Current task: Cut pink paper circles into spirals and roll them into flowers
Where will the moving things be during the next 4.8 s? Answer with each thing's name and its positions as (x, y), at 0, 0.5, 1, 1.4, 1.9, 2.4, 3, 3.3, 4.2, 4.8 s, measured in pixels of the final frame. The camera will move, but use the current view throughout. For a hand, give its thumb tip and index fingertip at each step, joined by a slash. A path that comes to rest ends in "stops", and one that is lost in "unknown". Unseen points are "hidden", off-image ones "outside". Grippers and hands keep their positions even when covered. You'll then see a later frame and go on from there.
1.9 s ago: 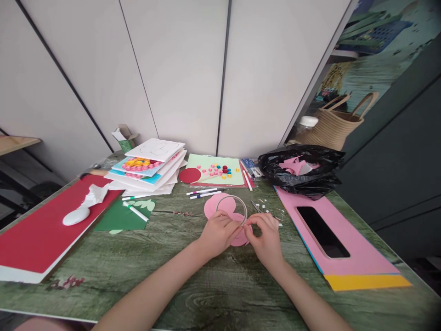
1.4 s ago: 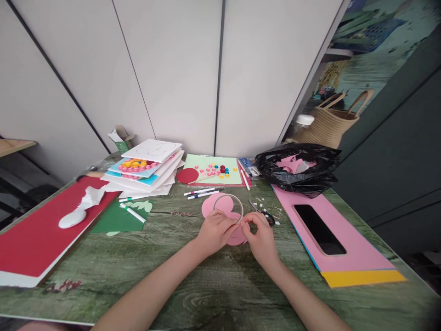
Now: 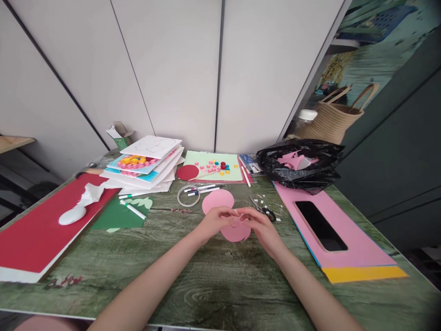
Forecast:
small piece of white tape: (238, 212) (230, 210) (234, 221) stops
left hand: (238, 218)/(239, 217) (229, 211)/(230, 214) (227, 219)/(232, 224) (228, 222)/(234, 227) (226, 222)/(231, 222) (228, 242)/(232, 227) stops
right hand: (246, 223)/(237, 212) (242, 227)/(232, 211) (242, 218)/(241, 220) (240, 222)/(238, 224) (245, 216)/(243, 218) (238, 220)/(237, 224) stops

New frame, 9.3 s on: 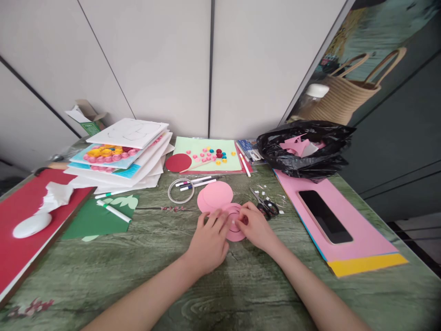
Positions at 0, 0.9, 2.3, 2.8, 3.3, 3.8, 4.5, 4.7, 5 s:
pink paper spiral: (234, 223) (234, 223) (237, 225) (236, 222) (236, 227) (233, 224) (238, 230) (238, 229) (242, 230)
left hand: (228, 240)/(234, 220) (229, 239)/(235, 223) (225, 226)/(229, 215) (222, 220)/(223, 212) (231, 229)/(229, 210) (219, 218)/(223, 213) (239, 228)/(238, 215) (241, 216)/(240, 220) (241, 217)/(242, 211)
right hand: (240, 220)/(241, 224) (242, 219)/(240, 223) (244, 211)/(241, 211) (244, 210)/(242, 202) (243, 216)/(238, 216) (239, 218)/(238, 210) (240, 222)/(236, 220) (246, 220)/(243, 211) (253, 214)/(250, 213)

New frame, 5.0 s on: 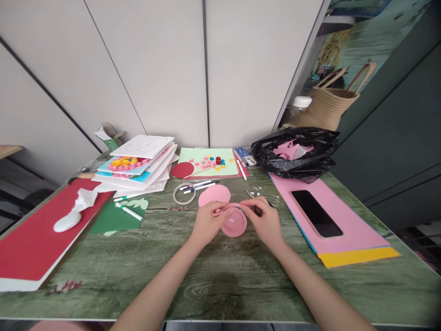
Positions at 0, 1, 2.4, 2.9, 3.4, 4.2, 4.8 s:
left hand: (232, 210)/(233, 206) (229, 212)/(231, 215) (231, 214)/(234, 215) stops
right hand: (242, 207)/(240, 207) (237, 212)/(234, 211) (237, 215)/(231, 211) (236, 216)/(234, 213) (237, 215)/(233, 212) stops

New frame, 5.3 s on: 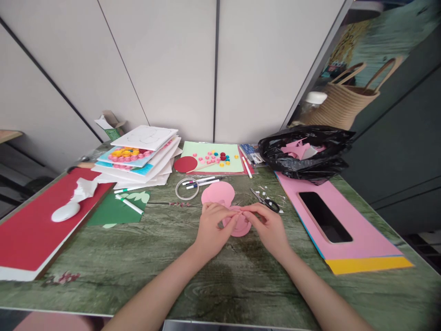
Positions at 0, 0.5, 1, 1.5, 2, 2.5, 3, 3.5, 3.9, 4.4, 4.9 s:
left hand: (238, 217)/(242, 218) (239, 216)/(242, 217) (239, 217)/(242, 217) (239, 217)/(242, 216) (236, 220)/(243, 218) (233, 226)/(244, 223) (235, 230)/(247, 223) (246, 225)/(247, 228) (237, 214)/(242, 212) (237, 217)/(240, 205) (235, 222)/(238, 201)
right hand: (245, 213)/(240, 212) (244, 214)/(240, 212) (244, 215)/(242, 215) (243, 216)/(244, 216) (242, 217)/(247, 220) (240, 220)/(248, 222) (240, 221)/(248, 222) (242, 223)/(248, 225) (243, 218)/(248, 221) (243, 217)/(245, 220) (249, 216)/(239, 211)

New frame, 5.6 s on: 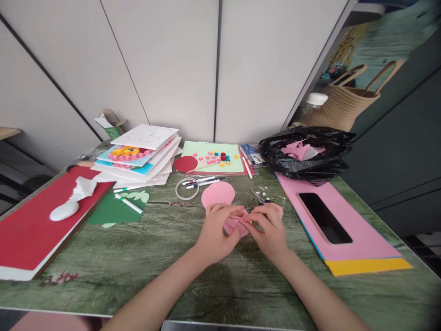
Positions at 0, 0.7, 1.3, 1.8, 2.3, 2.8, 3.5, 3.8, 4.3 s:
left hand: (238, 226)/(246, 212) (239, 223)/(240, 204) (245, 227)/(243, 205) (249, 234)/(249, 213) (244, 227)/(239, 199) (245, 230)/(239, 199) (247, 230)/(242, 201) (241, 222)/(236, 197) (245, 230)/(242, 203)
right hand: (244, 219)/(245, 221) (243, 222)/(241, 221) (244, 220)/(243, 222) (243, 226)/(248, 232) (243, 224)/(241, 225) (244, 221)/(240, 221) (243, 224)/(244, 227) (244, 222)/(234, 216) (244, 221)/(242, 223)

